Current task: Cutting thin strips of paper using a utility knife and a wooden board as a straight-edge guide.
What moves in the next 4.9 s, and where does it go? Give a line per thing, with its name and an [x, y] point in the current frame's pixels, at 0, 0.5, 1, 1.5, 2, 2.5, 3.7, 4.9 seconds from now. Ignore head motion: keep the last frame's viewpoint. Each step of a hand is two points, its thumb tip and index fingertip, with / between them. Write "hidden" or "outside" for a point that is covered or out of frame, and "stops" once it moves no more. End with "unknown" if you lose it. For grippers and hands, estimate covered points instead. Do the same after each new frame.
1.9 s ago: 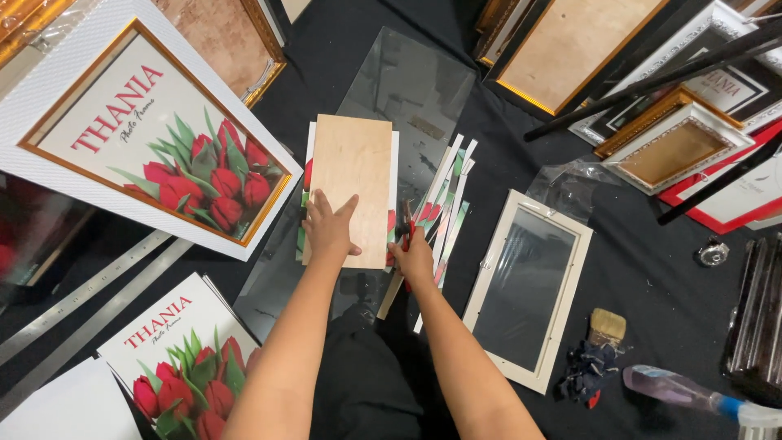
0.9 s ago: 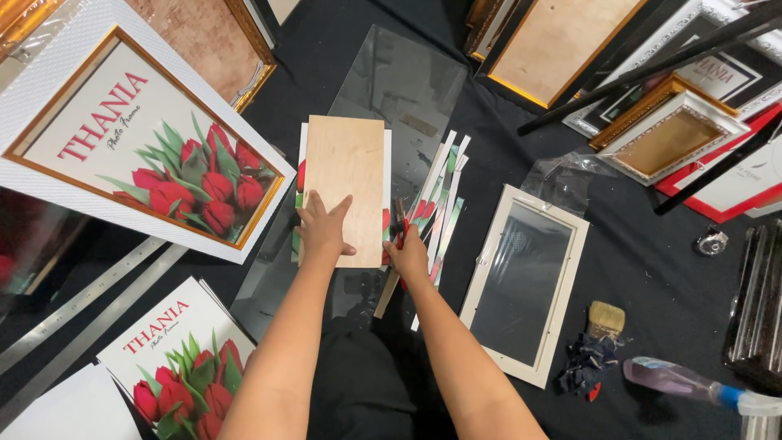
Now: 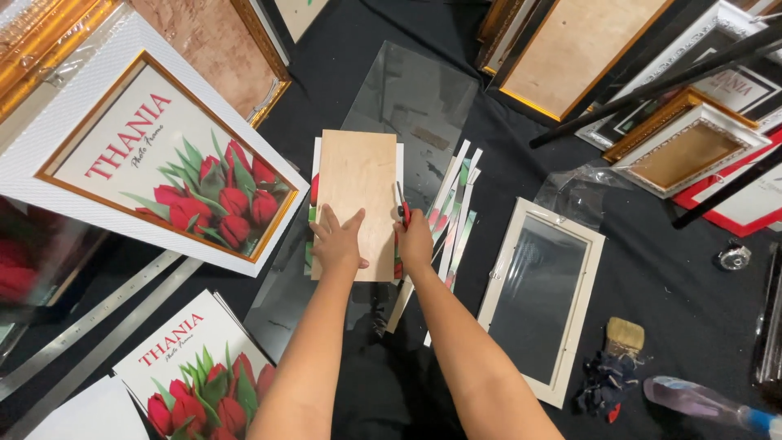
red utility knife: [404, 210] [412, 208] [411, 208] [397, 224] [400, 309] [401, 243] [397, 240] [419, 225]
right hand: [396, 222]/[407, 218] [396, 220]/[409, 220] [398, 220]/[409, 219] [394, 236]/[399, 241] [394, 328]/[400, 329] [396, 254]/[402, 259] [392, 254]/[398, 259] [401, 237]/[421, 233]

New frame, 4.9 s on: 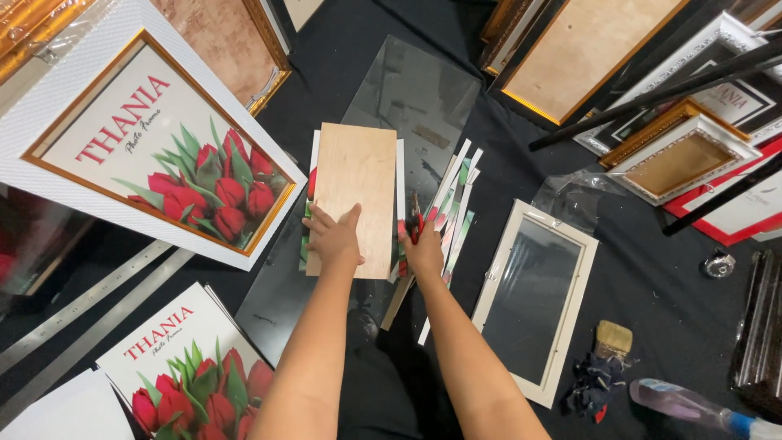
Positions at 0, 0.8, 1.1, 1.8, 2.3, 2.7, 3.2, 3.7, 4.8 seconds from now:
red utility knife: [418, 221] [407, 169] [400, 156] [406, 174] [395, 164] [403, 173] [393, 187] [399, 148] [429, 192]
left hand: [362, 263]/[359, 206] [362, 263]/[358, 205] [361, 263]/[357, 205] [354, 265]/[357, 208] [348, 253]/[357, 205] [341, 245]/[358, 205] [344, 247]/[358, 204] [346, 241]/[358, 203] [348, 247]/[361, 205]
right hand: [400, 233]/[419, 229] [401, 180]/[405, 186] [396, 165]/[402, 173] [398, 185]/[405, 195] [391, 177]/[397, 183] [396, 183]/[404, 192] [390, 201]/[395, 207] [396, 159]/[402, 167] [415, 205]/[424, 206]

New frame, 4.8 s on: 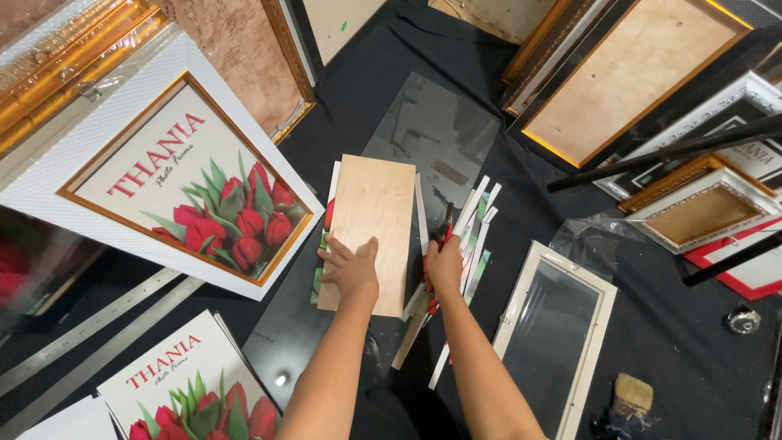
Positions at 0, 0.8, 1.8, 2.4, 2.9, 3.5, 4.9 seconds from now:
red utility knife: [446, 231] [440, 246] [413, 231] [412, 214] [417, 187] [434, 213] [433, 201]
left hand: [360, 282]/[376, 239] [360, 282]/[375, 238] [359, 277]/[374, 240] [359, 282]/[373, 240] [360, 281]/[374, 239] [370, 299]/[374, 241] [372, 300]/[375, 242]
right hand: [431, 243]/[441, 244] [411, 271]/[430, 264] [408, 247]/[412, 251] [409, 230]/[412, 235] [415, 199]/[416, 206] [409, 232]/[434, 229] [426, 213]/[426, 222]

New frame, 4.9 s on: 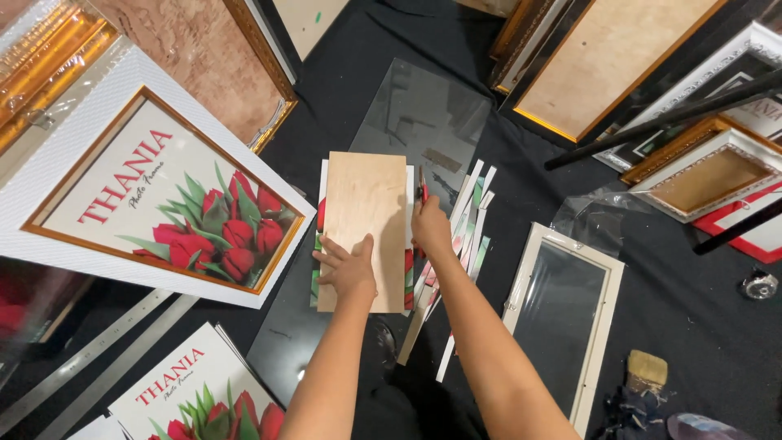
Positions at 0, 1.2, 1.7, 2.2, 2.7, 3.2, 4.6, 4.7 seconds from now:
red utility knife: [424, 191] [433, 189] [412, 176] [420, 189] [408, 184] [435, 184] [415, 274] [419, 269]
thin tulip-printed paper strip: hidden [427, 240] [421, 239] [408, 236] [405, 246] [405, 246] hidden hidden
left hand: [371, 297]/[369, 237] [372, 296]/[370, 237] [373, 296]/[369, 238] [366, 294]/[370, 238] [357, 277]/[371, 236] [359, 280]/[371, 237] [383, 299]/[346, 247] [383, 300]/[346, 249]
right hand: [418, 204]/[419, 213] [411, 209]/[431, 205] [409, 186]/[411, 195] [415, 196]/[414, 202] [407, 199]/[411, 203] [420, 202]/[433, 203] [406, 290]/[408, 279] [405, 288]/[410, 282]

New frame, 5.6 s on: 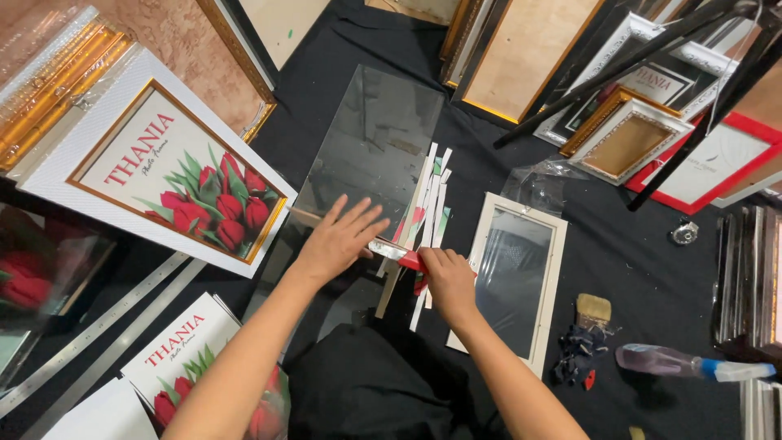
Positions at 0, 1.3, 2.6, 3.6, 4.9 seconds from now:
red utility knife: [406, 258] [412, 245] [382, 221] stops
light wooden board: [348, 235] [358, 228] [344, 215] stops
tulip-printed paper sheets: hidden [401, 225] [376, 197] [367, 198] [367, 198]
left hand: [370, 257]/[388, 220] [326, 230]/[317, 223] [338, 266]/[332, 223] [338, 271]/[331, 224] [339, 265]/[343, 223]
right hand: [427, 262]/[421, 255] [392, 249]/[396, 245] [374, 231]/[383, 223] [380, 232]/[388, 224] [375, 237]/[376, 240]

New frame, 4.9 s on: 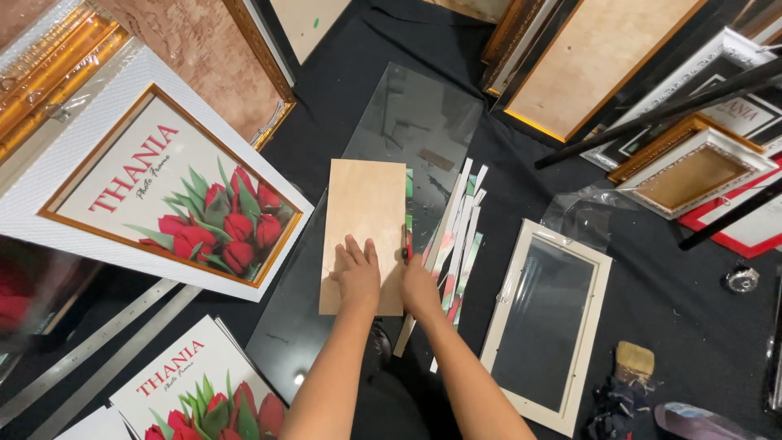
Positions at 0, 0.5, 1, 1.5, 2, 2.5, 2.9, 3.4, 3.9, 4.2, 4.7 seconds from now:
red utility knife: [408, 249] [411, 190] [404, 247] [411, 189] [404, 210] [417, 212] [408, 191] [413, 280] [408, 185] [406, 220] [415, 214]
right hand: [407, 272]/[406, 272] [407, 202]/[413, 208] [400, 268]/[402, 272] [408, 203]/[413, 208] [404, 227]/[405, 232] [409, 224]/[414, 228] [404, 207]/[410, 211] [404, 295]/[411, 300] [403, 198]/[409, 204] [404, 238]/[406, 241] [405, 228]/[412, 233]

